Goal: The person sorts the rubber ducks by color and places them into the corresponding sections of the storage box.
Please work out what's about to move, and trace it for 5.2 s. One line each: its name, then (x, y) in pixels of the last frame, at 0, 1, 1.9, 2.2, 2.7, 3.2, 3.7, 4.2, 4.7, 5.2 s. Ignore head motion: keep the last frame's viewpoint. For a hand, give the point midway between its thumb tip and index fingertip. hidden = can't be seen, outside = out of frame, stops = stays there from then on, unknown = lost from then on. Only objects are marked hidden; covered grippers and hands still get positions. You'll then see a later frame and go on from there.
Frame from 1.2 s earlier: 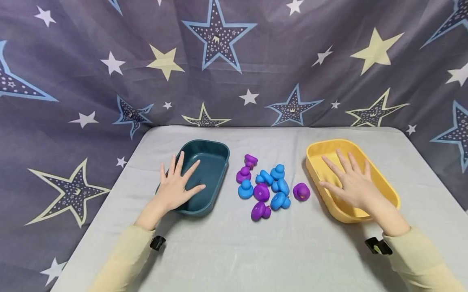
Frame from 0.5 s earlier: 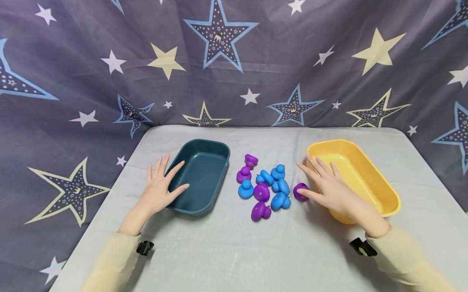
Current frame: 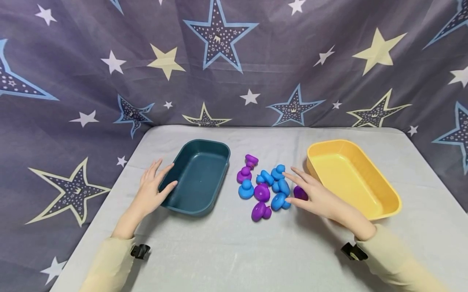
blue rubber duck: (280, 201) (280, 201) (280, 202) (280, 203) (280, 204) (280, 203) (277, 196) (267, 187) (256, 176) (244, 168)
left hand: (171, 173) (157, 175) (159, 179) stops
right hand: (279, 187) (274, 199) (275, 202) (275, 202) (276, 203) (277, 204) (274, 196) (264, 187) (254, 177) (241, 168)

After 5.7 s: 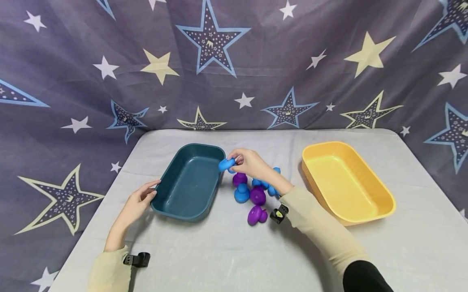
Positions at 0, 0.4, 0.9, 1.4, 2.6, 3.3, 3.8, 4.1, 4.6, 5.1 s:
blue rubber duck: (227, 165) (221, 162) (216, 159) (212, 165) stops
right hand: (225, 164) (219, 161) (214, 158) (214, 154) (239, 169) (258, 178) (267, 184) (269, 186) stops

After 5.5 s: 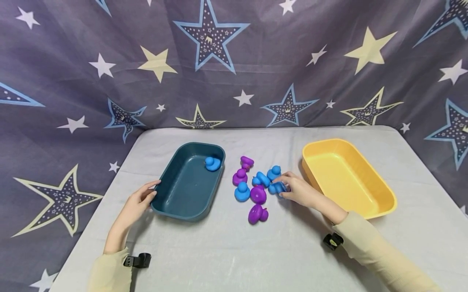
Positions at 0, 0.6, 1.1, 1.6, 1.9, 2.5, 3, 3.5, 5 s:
blue rubber duck: (277, 187) (277, 187) (278, 187) (278, 187) (278, 188) (274, 184) (264, 179) (250, 175) (211, 169)
right hand: (271, 188) (271, 188) (272, 188) (271, 189) (272, 190) (267, 186) (258, 180) (244, 177) (205, 172)

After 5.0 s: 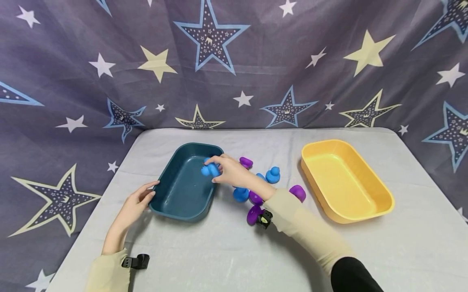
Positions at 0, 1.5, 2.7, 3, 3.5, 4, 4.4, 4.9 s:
blue rubber duck: (211, 170) (202, 182) stops
right hand: (204, 172) (204, 169) (239, 163) (250, 161) (261, 163) (266, 166) stops

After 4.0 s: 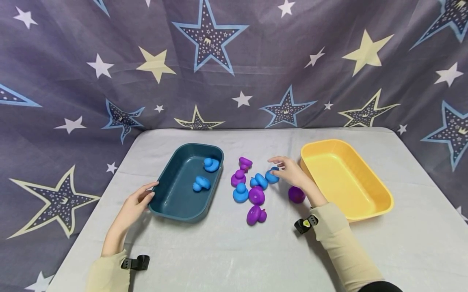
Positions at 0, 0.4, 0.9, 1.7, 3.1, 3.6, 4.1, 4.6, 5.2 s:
blue rubber duck: (272, 175) (272, 175) (272, 175) (272, 175) (269, 168) (261, 166) (248, 167) (234, 171) (221, 174)
right hand: (265, 166) (266, 167) (266, 169) (268, 171) (264, 164) (256, 162) (243, 163) (229, 166) (216, 170)

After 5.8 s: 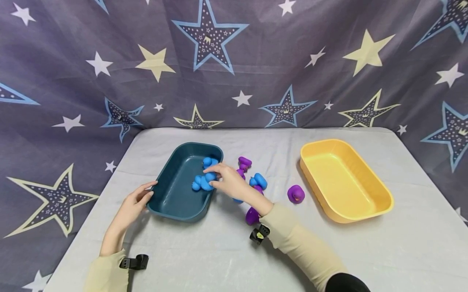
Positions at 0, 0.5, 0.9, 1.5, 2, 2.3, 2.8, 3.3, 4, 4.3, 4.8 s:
blue rubber duck: (208, 181) (202, 186) (200, 190) (197, 194) (200, 198) stops
right hand: (202, 177) (197, 182) (193, 185) (190, 190) (189, 191) (191, 189) (201, 184) (214, 178) (233, 173) (239, 173) (246, 173)

